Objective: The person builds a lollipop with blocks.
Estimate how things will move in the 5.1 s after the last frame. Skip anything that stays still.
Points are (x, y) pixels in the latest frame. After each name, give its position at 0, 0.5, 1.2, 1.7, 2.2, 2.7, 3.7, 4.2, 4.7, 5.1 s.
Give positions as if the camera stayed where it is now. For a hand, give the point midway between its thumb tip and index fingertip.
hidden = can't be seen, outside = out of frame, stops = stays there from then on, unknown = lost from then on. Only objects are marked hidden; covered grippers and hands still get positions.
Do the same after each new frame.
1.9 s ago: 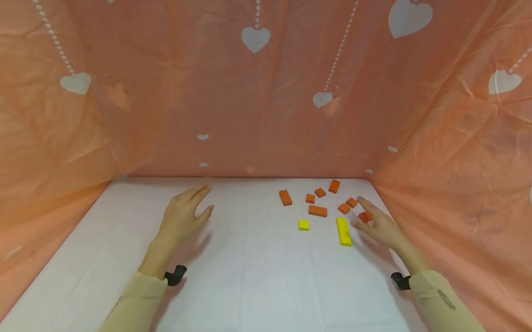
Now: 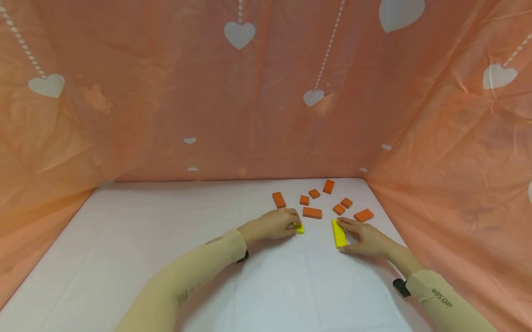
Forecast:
long yellow block: (339, 233) (339, 234) (310, 223) (268, 233) (241, 244) (237, 250) stops
small yellow square block: (299, 229) (299, 227) (274, 211) (246, 205) (231, 209) (228, 212) (236, 225) stops
left hand: (294, 230) (295, 229) (269, 216) (242, 210) (226, 213) (224, 216) (232, 228) stops
right hand: (335, 235) (335, 236) (306, 227) (265, 238) (237, 249) (231, 254) (239, 254) stops

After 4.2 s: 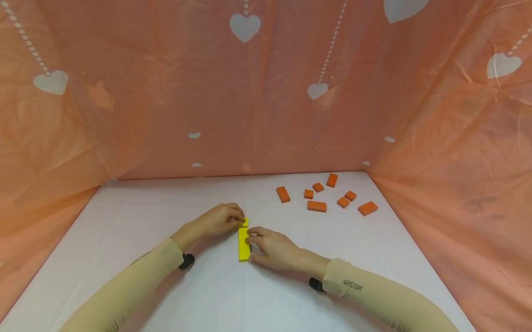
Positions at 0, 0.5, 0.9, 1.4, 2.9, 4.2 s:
orange rectangular block: (317, 206) (317, 206) (317, 206) (317, 206) (315, 206) (278, 205)
left hand: (239, 225) (240, 226) (240, 226) (240, 224) (238, 247) (239, 249)
right hand: (244, 251) (245, 251) (245, 251) (245, 247) (315, 208) (277, 205)

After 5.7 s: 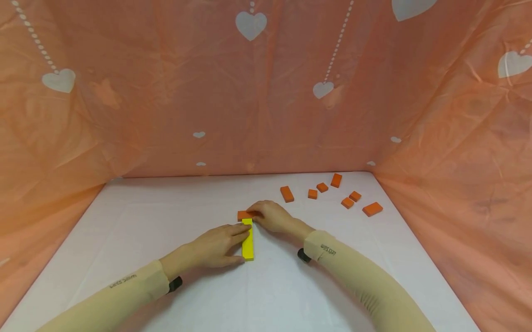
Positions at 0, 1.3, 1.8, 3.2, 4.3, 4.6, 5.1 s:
small orange square block: (313, 194) (313, 194) (313, 194) (309, 192) (252, 197) (244, 205) (241, 208)
right hand: (246, 216) (283, 191) (309, 191) (306, 192) (250, 198) (241, 204) (238, 208)

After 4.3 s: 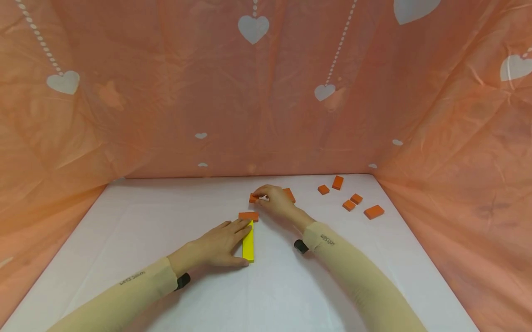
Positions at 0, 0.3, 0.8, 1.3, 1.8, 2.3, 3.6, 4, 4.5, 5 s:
small orange square block: (254, 198) (245, 206) stops
small orange square block: (323, 190) (323, 190) (323, 190) (323, 190) (323, 190) (323, 190) (322, 191) (320, 191) (304, 190) (279, 194)
right hand: (251, 199) (242, 205) (239, 209) (240, 209) (242, 200) (284, 181) (319, 191) (316, 191) (300, 190) (275, 194)

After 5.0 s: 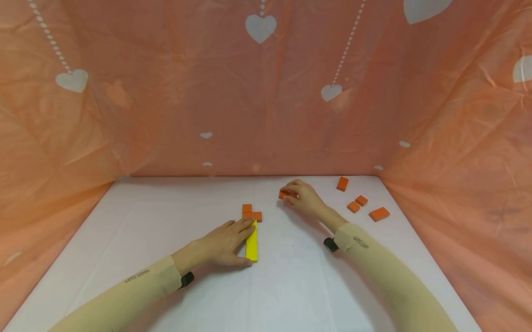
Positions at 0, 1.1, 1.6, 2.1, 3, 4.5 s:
small orange square block: (283, 195) (255, 208) stops
orange rectangular block: (292, 196) (292, 196) (292, 196) (292, 196) (292, 194) (267, 191)
right hand: (279, 195) (251, 208) (252, 207) (252, 207) (282, 193) (264, 191)

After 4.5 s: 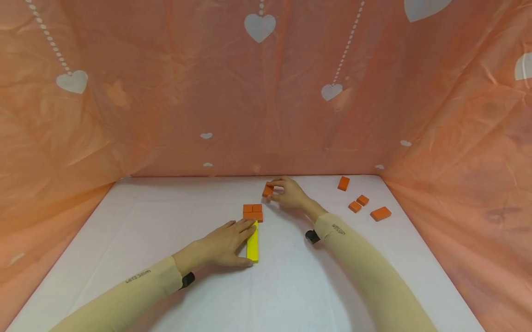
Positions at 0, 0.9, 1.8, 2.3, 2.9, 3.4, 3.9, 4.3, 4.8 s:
orange rectangular block: (268, 191) (239, 201) (238, 204) stops
right hand: (264, 191) (235, 201) (237, 197) (236, 200) (236, 200) (236, 200) (250, 188) (304, 176) (369, 196)

